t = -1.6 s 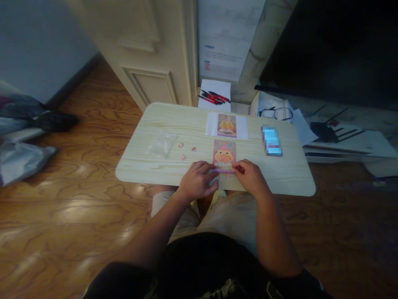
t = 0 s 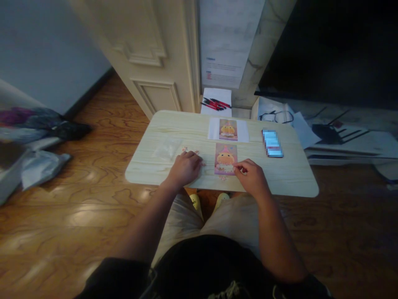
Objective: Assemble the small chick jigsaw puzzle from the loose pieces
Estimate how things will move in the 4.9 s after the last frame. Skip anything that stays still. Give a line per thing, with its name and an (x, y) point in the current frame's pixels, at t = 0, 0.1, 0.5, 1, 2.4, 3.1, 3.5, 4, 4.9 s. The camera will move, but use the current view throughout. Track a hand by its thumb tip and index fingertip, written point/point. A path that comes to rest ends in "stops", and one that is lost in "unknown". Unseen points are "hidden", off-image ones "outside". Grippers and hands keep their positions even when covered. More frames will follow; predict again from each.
small pink jigsaw piece: (203, 164) (203, 164) (217, 166) (232, 166) (232, 170) (229, 170) stops
left hand: (199, 164)/(201, 162) (201, 165)/(203, 162) (215, 166)/(218, 165) (224, 166)/(230, 166) (229, 183)/(231, 174) (215, 176)/(218, 171) (215, 181)/(222, 174) (216, 181)/(222, 175) (198, 164)/(199, 156)
right hand: (236, 168)/(233, 167) (238, 168)/(235, 167) (240, 168)/(237, 167) (238, 166)/(234, 163) (240, 169)/(235, 165) (238, 171)/(235, 167) (237, 169)/(234, 167) (238, 169)/(234, 167) (223, 164)/(219, 162)

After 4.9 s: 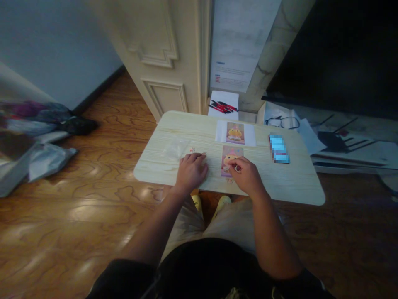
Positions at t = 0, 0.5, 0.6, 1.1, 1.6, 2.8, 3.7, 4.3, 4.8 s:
small pink patterned jigsaw piece: (205, 154) (208, 156) (212, 157) (233, 166) (236, 167) (238, 168) (238, 169) (234, 171) (233, 171)
left hand: (205, 166)/(206, 158) (205, 156)/(205, 157) (210, 158)/(210, 159) (229, 167)/(230, 169) (223, 175)/(226, 164) stops
right hand: (230, 167)/(226, 165) (247, 169)/(244, 169) (246, 169)/(244, 168) (235, 168)/(232, 164) (238, 168)/(233, 161) (238, 168)/(238, 167) (242, 168)/(238, 166) (235, 172)/(233, 171) (235, 173)/(231, 170)

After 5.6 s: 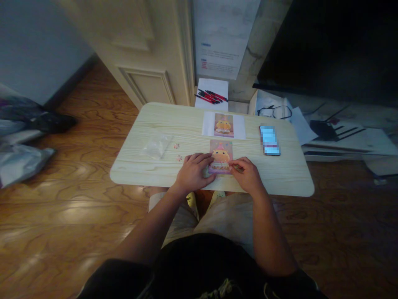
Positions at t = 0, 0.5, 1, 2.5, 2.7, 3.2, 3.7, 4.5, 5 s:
left hand: (214, 175)/(215, 160) (216, 176)/(216, 160) (215, 175)/(215, 159) (214, 174)/(215, 159) (215, 172)/(214, 154) (226, 174)/(216, 150) (222, 174)/(214, 151) (226, 174)/(216, 151) (225, 174)/(217, 151)

